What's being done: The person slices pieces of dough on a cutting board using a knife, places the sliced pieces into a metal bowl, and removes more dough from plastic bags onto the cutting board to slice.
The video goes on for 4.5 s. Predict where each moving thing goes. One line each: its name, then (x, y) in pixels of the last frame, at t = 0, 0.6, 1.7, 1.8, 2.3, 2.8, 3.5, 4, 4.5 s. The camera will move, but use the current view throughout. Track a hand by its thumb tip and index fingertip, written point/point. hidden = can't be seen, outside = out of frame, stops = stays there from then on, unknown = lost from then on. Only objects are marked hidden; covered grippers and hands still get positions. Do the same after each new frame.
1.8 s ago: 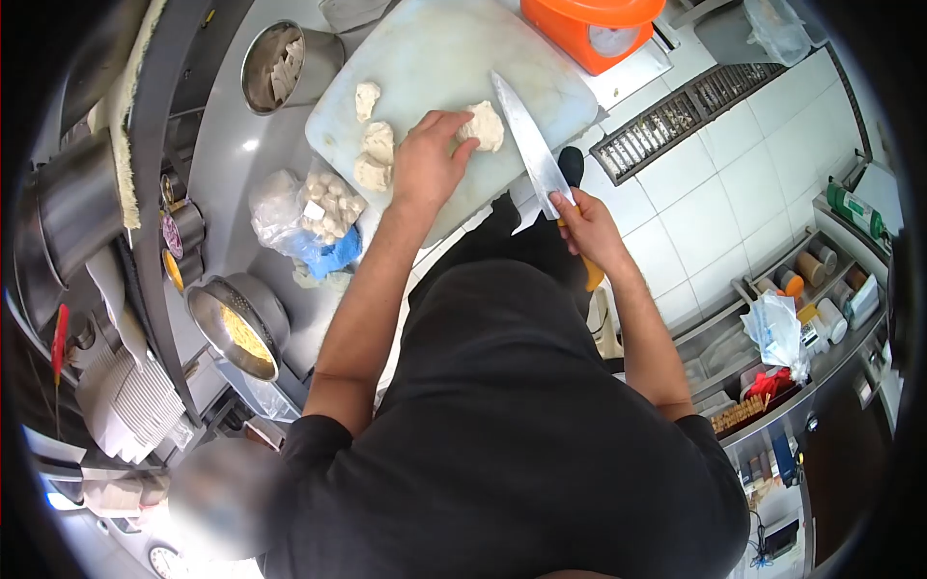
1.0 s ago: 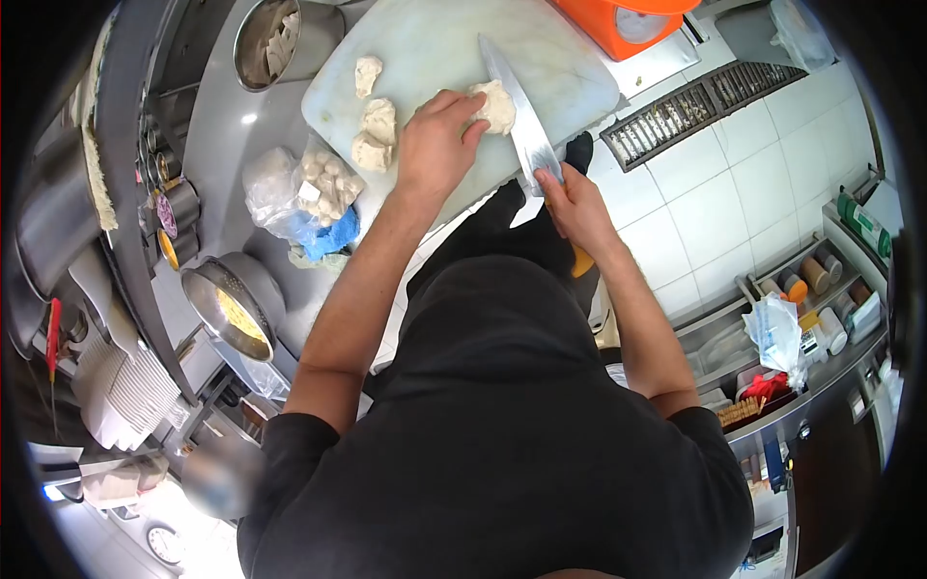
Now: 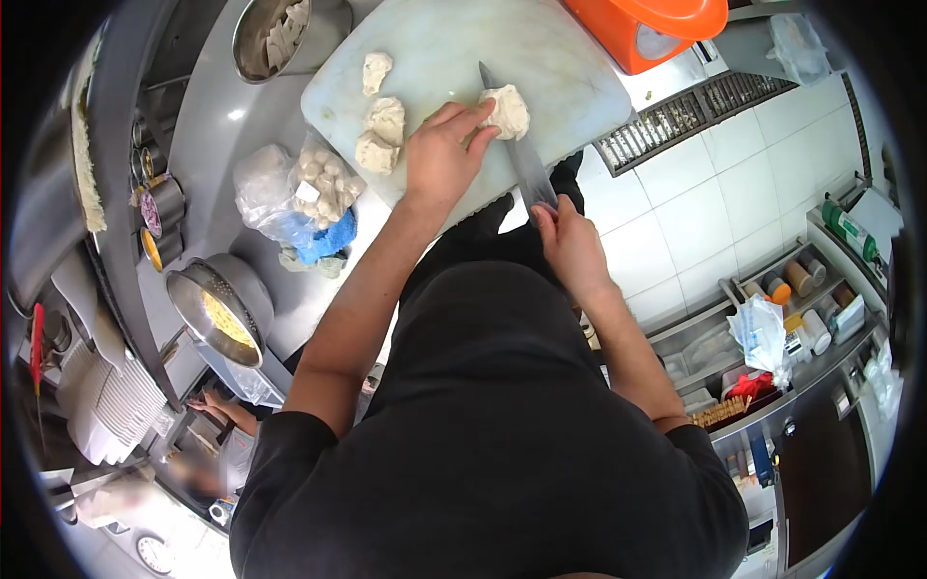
large knife with yellow handle: (530, 171) (509, 166) (550, 168) (547, 177) (540, 149) (539, 169) (533, 176) (524, 161) (529, 172)
pale dough piece: (504, 111) (496, 113) (494, 110) (498, 110) (494, 106) (492, 102) stops
left hand: (496, 132)/(492, 106) (504, 140)/(474, 106) (489, 130)/(484, 85) (491, 129)/(491, 88) (489, 126)/(492, 85) (489, 126)/(481, 86) (489, 129)/(476, 92) (481, 126)/(469, 97) (484, 125)/(471, 99)
right hand: (535, 209)/(552, 219) (513, 198)/(530, 204) (567, 224)/(584, 228) (566, 238)/(583, 242) (555, 193)/(569, 195) (557, 228)/(571, 228) (549, 231)/(565, 235) (544, 214)/(562, 218) (547, 221)/(561, 224)

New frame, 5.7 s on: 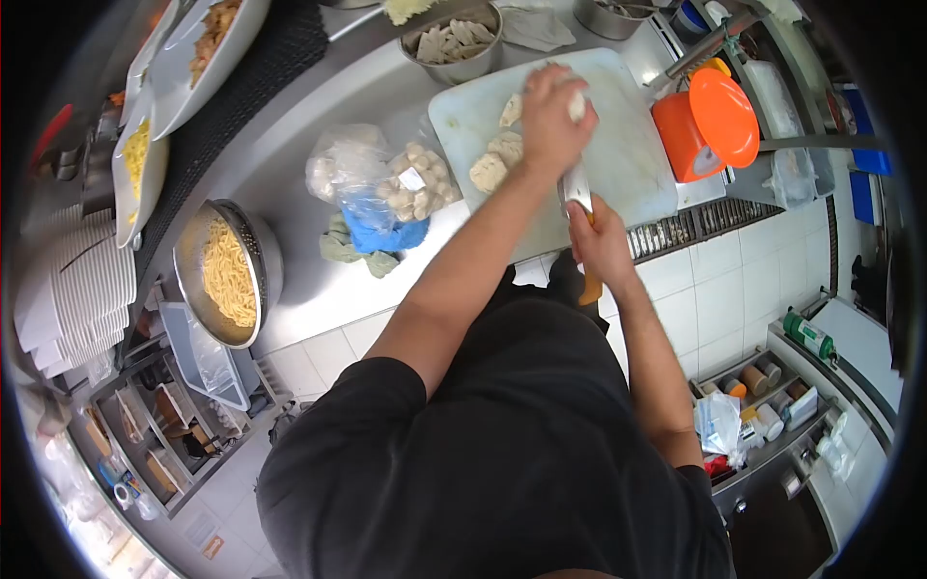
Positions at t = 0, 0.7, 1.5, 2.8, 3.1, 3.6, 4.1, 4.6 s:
large knife with yellow handle: (577, 188) (637, 231) (619, 235) (603, 214) (599, 213) (627, 219) (621, 221) (624, 242)
small pale dough piece: (511, 110) (554, 118) (596, 176) stops
left hand: (588, 108)/(583, 86) (538, 124)/(554, 117) (590, 183)/(596, 165) (585, 183)/(589, 167) (592, 192)/(584, 170) stops
right hand: (568, 205)/(570, 217) (633, 263)/(631, 277) (625, 259)/(619, 282) (609, 241)/(614, 250) (604, 239)/(610, 249) (633, 257)/(640, 263) (627, 261)/(635, 266) (632, 283)/(640, 287)

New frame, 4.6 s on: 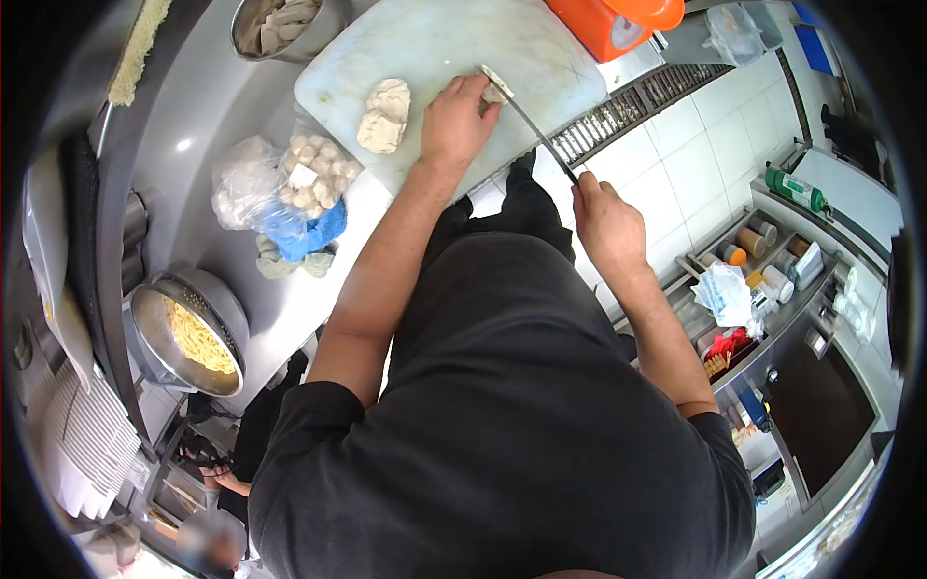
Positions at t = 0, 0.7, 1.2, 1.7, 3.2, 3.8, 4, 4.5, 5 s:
large knife with yellow handle: (552, 149) (551, 137) (575, 126) (561, 135) (548, 144) (544, 152) (534, 146) (519, 139) (542, 130)
small pale dough piece: (495, 87) (493, 83) (428, 37) hidden hidden hidden hidden hidden hidden
oval pale dough piece: (388, 98) (388, 98) (392, 96) (396, 94) (515, 103) (512, 102) stops
left hand: (495, 105)/(486, 84) (502, 101)/(486, 68) (459, 45)/(426, 16) (414, 114)/(375, 84) (510, 118)/(513, 93) (509, 117)/(512, 93) (508, 118)/(510, 93) (500, 120)/(498, 95) (511, 121)/(478, 92)
right hand: (576, 192)/(587, 193) (579, 183)/(591, 188) (594, 171)/(606, 181) (581, 177)/(590, 184) (560, 165)/(565, 184) (559, 180)/(568, 190) (546, 170)/(556, 180) (529, 161)/(541, 168) (557, 173)/(569, 176)

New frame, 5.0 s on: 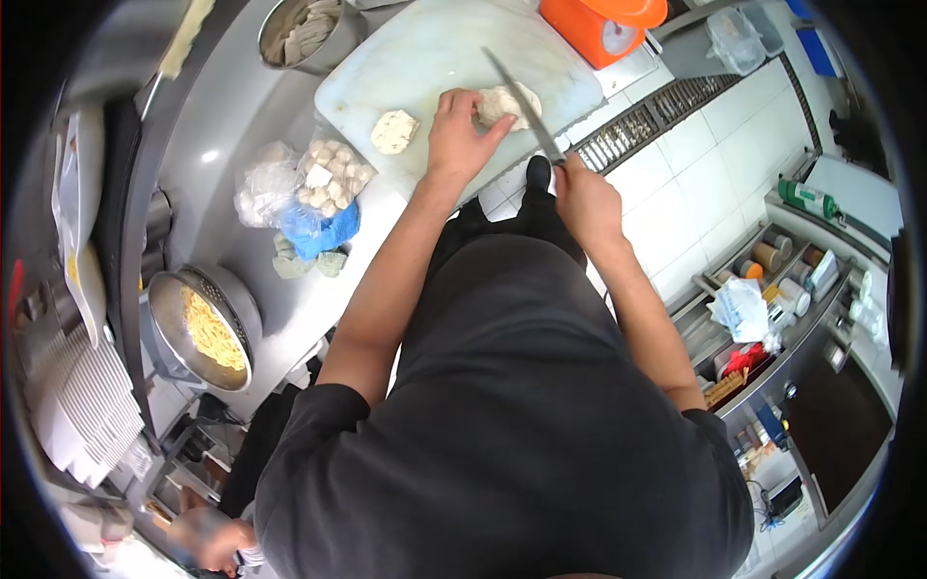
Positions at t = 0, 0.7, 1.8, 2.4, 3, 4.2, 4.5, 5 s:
large knife with yellow handle: (540, 132) (554, 145) (546, 136) (548, 142) (545, 128) (553, 140) (551, 138) (537, 126)
oval pale dough piece: (507, 107) (509, 108) (511, 107) (513, 108) (514, 96) (514, 89) stops
left hand: (510, 124)/(479, 99) (514, 133)/(499, 92) (509, 123)/(506, 92) (505, 119)/(500, 88) (511, 117)/(492, 89) (507, 111)/(490, 90) (507, 112)/(488, 89) (494, 110)/(486, 89)
right hand: (556, 172)/(568, 176) (566, 186)/(579, 185) (565, 173)/(575, 174) (570, 186)/(580, 186) (576, 169)/(588, 167) (578, 178)/(589, 175) (575, 176)/(585, 171) (557, 150)/(568, 152)

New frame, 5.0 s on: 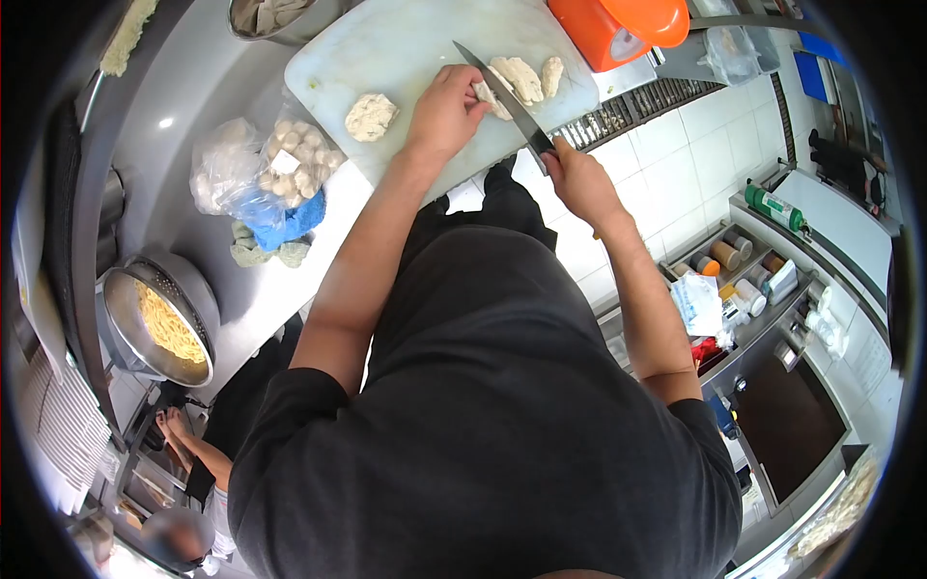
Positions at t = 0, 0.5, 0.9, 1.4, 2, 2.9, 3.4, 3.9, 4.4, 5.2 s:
large knife with yellow handle: (527, 126) (590, 147) (520, 155) (418, 80) (590, 147) (461, 133) (460, 82) (542, 149) (504, 170) (487, 157)
oval pale dough piece: (510, 84) (518, 80) (520, 76) outside hidden hidden hidden hidden hidden hidden
round pale dough piece: (371, 117) (371, 117) (371, 117) (371, 117) (371, 117) (371, 117) (371, 117) (460, 105) (451, 101) (452, 101)
left hand: (485, 105)/(479, 81) (532, 95)/(509, 52) (529, 83)/(530, 67) outside (449, 45)/(450, 12) (437, 69)/(412, 43) (317, 64)/(276, 45) (430, 112)/(474, 95) (450, 119)/(454, 84) (450, 118)/(450, 89)
right hand: (545, 154)/(556, 157) (584, 177)/(584, 193) (510, 164)/(513, 179) (414, 101)/(430, 115) (580, 181)/(578, 194) (468, 168)/(476, 182) (473, 112)/(487, 131) (549, 178)/(551, 201) (514, 193)/(513, 215) (491, 180)/(499, 203)

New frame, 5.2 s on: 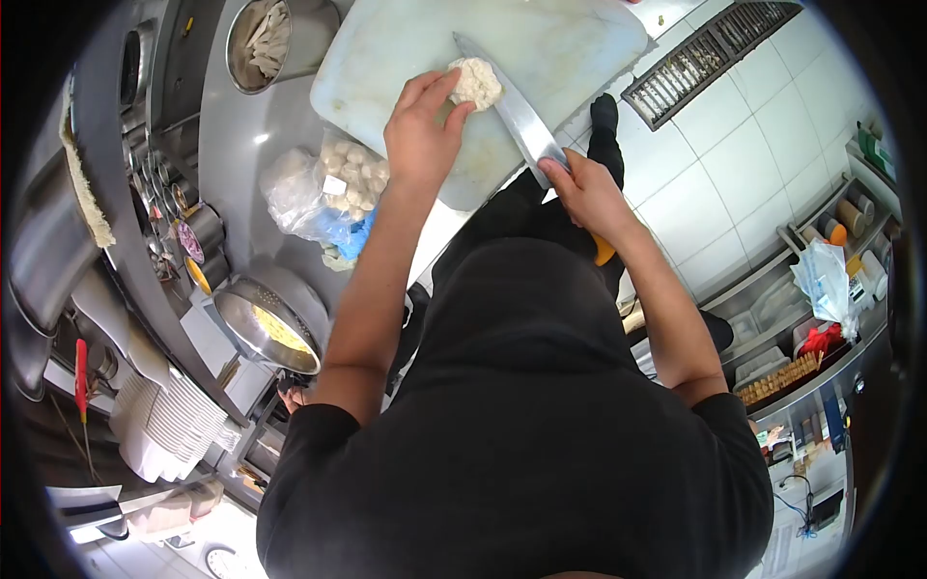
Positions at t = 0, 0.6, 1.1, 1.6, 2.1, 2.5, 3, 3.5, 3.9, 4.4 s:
large knife with yellow handle: (532, 136) (518, 139) (511, 139) (500, 141) (541, 122) (540, 119) (542, 135) (537, 149) (524, 127) (532, 156)
round pale dough piece: (474, 84) (469, 84) (461, 84) (448, 91) (453, 97) (448, 100) (456, 94) stops
left hand: (470, 105)/(456, 75) (470, 107)/(454, 80) (464, 106)/(448, 81) (469, 105)/(426, 93) (478, 115)/(440, 76) (471, 113)/(438, 72) (471, 105)/(454, 68) (466, 108)/(447, 74) (465, 109)/(446, 72) (463, 110)/(441, 80)
right hand: (540, 163)/(561, 186) (527, 166)/(550, 181) (526, 172)/(549, 176) (521, 175)/(539, 176) (576, 171)/(592, 171) (577, 173)/(594, 175) (568, 180)/(585, 180) (571, 199)/(589, 198) (552, 168)/(567, 168) (564, 205)/(583, 204)

